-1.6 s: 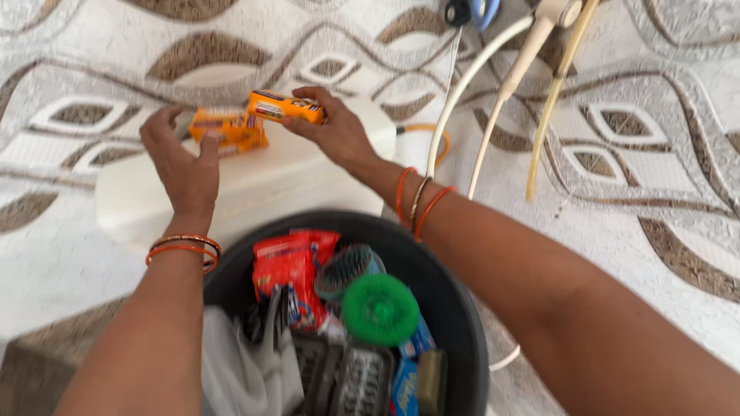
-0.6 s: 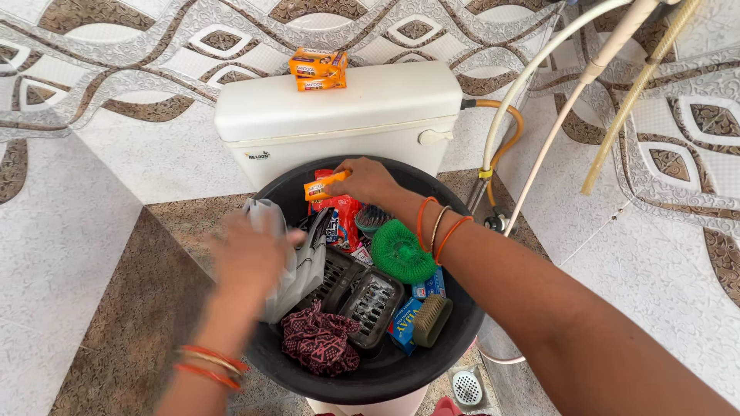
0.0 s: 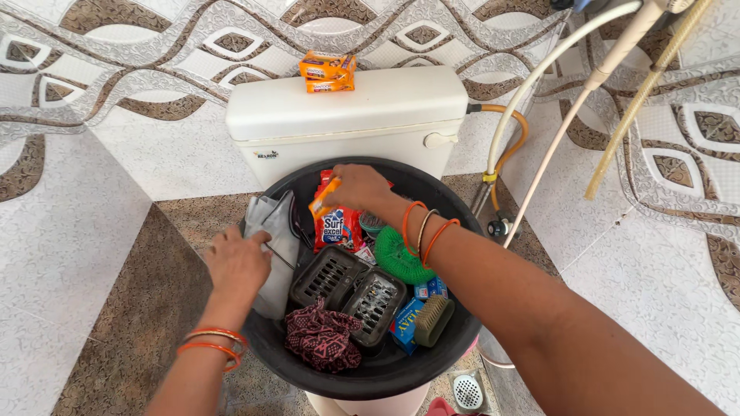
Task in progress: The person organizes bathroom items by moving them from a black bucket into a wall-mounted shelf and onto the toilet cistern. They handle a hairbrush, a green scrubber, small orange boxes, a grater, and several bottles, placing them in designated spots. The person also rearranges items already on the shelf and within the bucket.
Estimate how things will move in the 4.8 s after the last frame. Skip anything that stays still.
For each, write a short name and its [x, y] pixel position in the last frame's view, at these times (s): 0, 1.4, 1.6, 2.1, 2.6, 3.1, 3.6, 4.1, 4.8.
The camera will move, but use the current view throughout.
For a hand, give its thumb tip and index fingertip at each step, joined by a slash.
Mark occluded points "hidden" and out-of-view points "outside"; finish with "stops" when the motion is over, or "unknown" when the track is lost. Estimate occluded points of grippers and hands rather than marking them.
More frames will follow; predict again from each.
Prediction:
orange Santoor soap pack: [325, 196] [310, 241] stops
translucent grey plastic bag: [272, 248] [279, 257] [277, 255] [275, 267] [276, 260] [273, 240] [282, 245] stops
left hand: [269, 254]/[267, 238] [306, 257]/[318, 227] [303, 241]/[315, 233] [293, 244]/[310, 241] [285, 256]/[325, 244] [300, 229]/[316, 222] [317, 210]/[337, 181] [306, 111]/[299, 75] [340, 111]/[298, 58]
right hand: [327, 205]/[335, 181] [318, 273]/[321, 254] [331, 302]/[325, 286] [341, 311]/[328, 306] [341, 296]/[329, 285] [342, 225]/[334, 215] [342, 139]/[335, 125] [360, 103]/[354, 75] [336, 99]/[354, 44]

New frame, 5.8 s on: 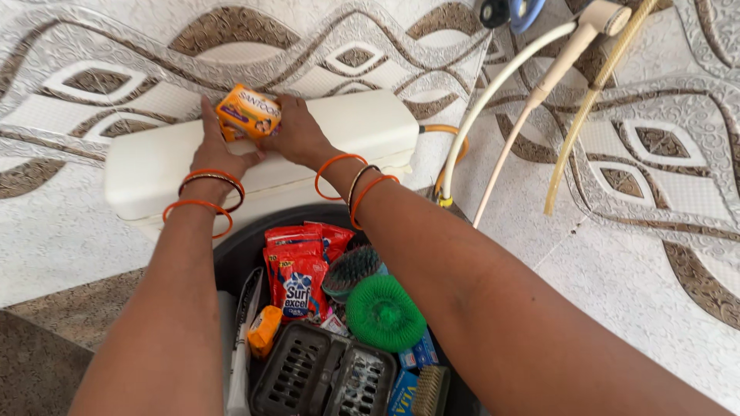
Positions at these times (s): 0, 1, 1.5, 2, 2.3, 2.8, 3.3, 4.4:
orange Santoor soap pack: [249, 111] [301, 188] [307, 272] [317, 327] [319, 322] [236, 365] [237, 383] [227, 369]
translucent grey plastic bag: [236, 347] [236, 347] [236, 347] [236, 347] [215, 346] [206, 367] [200, 374] outside
left hand: [263, 160]/[198, 98] [252, 169]/[193, 110] [259, 283]/[260, 255] [284, 372]/[302, 364] [240, 370]/[246, 315] [203, 388]/[211, 337] [209, 358]/[208, 330] [214, 368]/[230, 334]
right hand: [260, 147]/[278, 99] [305, 218]/[325, 179] [318, 300]/[330, 254] [332, 349]/[341, 297] [335, 341]/[339, 290] [244, 381]/[243, 323] [222, 393]/[220, 339] outside

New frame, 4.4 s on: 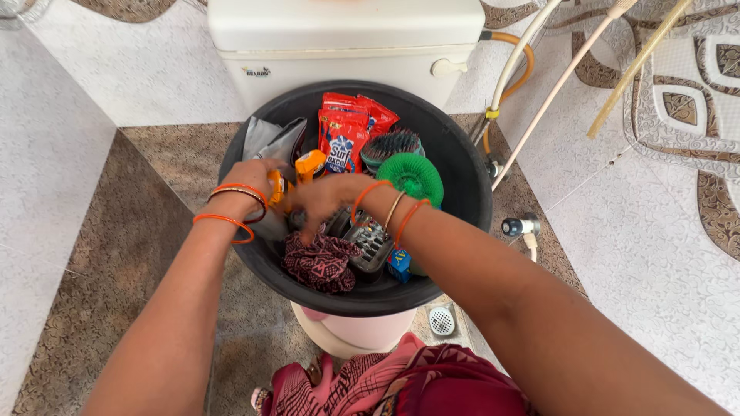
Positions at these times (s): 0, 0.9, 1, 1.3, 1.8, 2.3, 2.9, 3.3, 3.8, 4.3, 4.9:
maroon patterned cloth: [320, 261] [318, 252] [326, 235] [303, 222] [292, 256] [310, 257] stops
left hand: [268, 181]/[283, 162] [279, 187]/[291, 176] [289, 169]/[297, 160] [322, 154]/[318, 150] [294, 217]/[300, 215] [305, 175]/[320, 154] [323, 79]/[322, 24] [312, 53]/outside [327, 29]/outside [336, 27]/outside [342, 26]/outside
right hand: [311, 245]/[281, 223] [315, 233]/[293, 220] [333, 205]/[302, 197] [323, 204]/[312, 192] [307, 254]/[306, 247] [352, 171]/[335, 168] [344, 68]/[337, 49] [349, 42]/[346, 6] [354, 20]/outside [345, 12]/outside [340, 22]/outside

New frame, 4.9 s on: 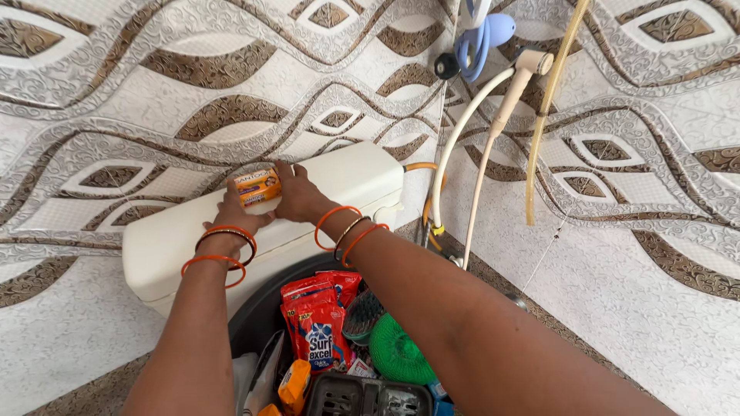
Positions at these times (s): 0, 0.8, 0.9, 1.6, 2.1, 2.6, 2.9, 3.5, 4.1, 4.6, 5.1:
orange Santoor soap pack: [257, 186] [263, 193] [261, 197] [270, 209] [301, 261] [360, 375] outside outside outside outside outside
dark slotted hinged soap case: [368, 396] [368, 396] [368, 396] [368, 396] [368, 396] [368, 396] [368, 396] [368, 396] [368, 396] [368, 396] outside
left hand: [276, 219]/[226, 181] [262, 219]/[222, 187] [262, 220]/[227, 187] [265, 233]/[248, 195] [287, 284]/[275, 246] [346, 395]/[322, 350] outside/[366, 409] outside outside outside outside
right hand: [274, 216]/[282, 158] [277, 218]/[287, 164] [275, 221]/[283, 164] [286, 238]/[298, 197] [318, 294]/[336, 250] [389, 410]/[391, 369] outside/[407, 399] outside outside outside outside

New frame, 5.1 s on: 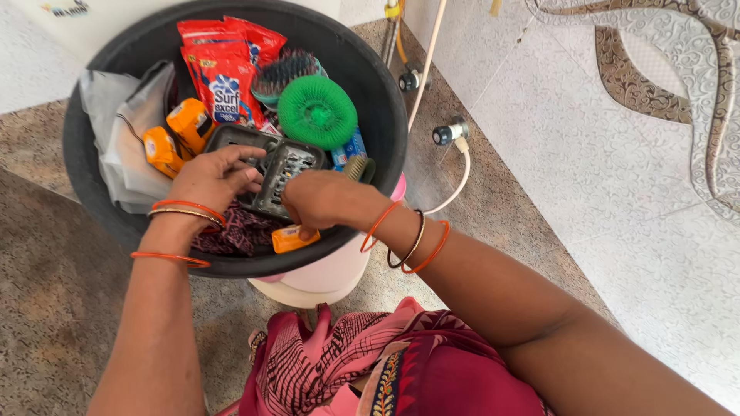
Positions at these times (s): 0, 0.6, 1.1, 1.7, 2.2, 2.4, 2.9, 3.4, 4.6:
orange Santoor soap pack: [295, 238] [279, 238] stops
olive scrub brush: [358, 171] [358, 171] [348, 189] [338, 128] [270, 74] [253, 80] [260, 108] [234, 74] [327, 144]
round green scrubber: [317, 112] [317, 112] [317, 112] [317, 112] [317, 112] [317, 112] [315, 108] [365, 62] [344, 61]
left hand: [252, 175]/[261, 155] [282, 159]/[292, 142] [293, 156]/[314, 147] [321, 112]/[327, 101] [278, 65]/[268, 42] [262, 72]/[250, 49] [273, 101]/[262, 80] [246, 72]/[233, 45] [331, 128]/[329, 117]
right hand: [308, 241]/[302, 223] [339, 174]/[327, 153] [355, 206]/[332, 175] [333, 143]/[349, 122] [358, 95]/[361, 86] [353, 106]/[367, 88] [328, 119]/[351, 98] [378, 57]/[406, 25] [363, 67]/[368, 51]

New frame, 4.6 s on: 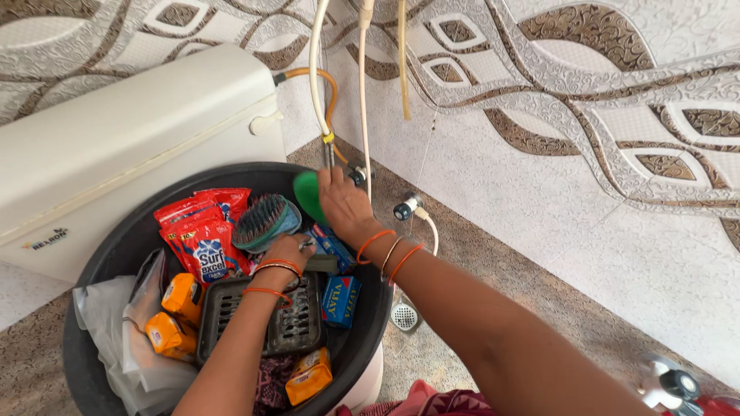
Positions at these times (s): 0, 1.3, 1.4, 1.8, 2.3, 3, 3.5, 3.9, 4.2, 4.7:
round green scrubber: [312, 195] [329, 210] [327, 203] [337, 167] hidden hidden hidden hidden hidden hidden
teal hairbrush with dark bristles: [266, 223] [286, 217] [285, 211] [283, 168] hidden hidden hidden hidden hidden hidden
left hand: [314, 248]/[307, 239] [288, 214]/[282, 180] [284, 218]/[278, 186] [290, 137]/[284, 119] outside outside outside outside outside outside
right hand: [328, 194]/[328, 182] [331, 226]/[325, 202] [332, 223]/[323, 196] [322, 157]/[317, 127] outside outside outside outside outside outside

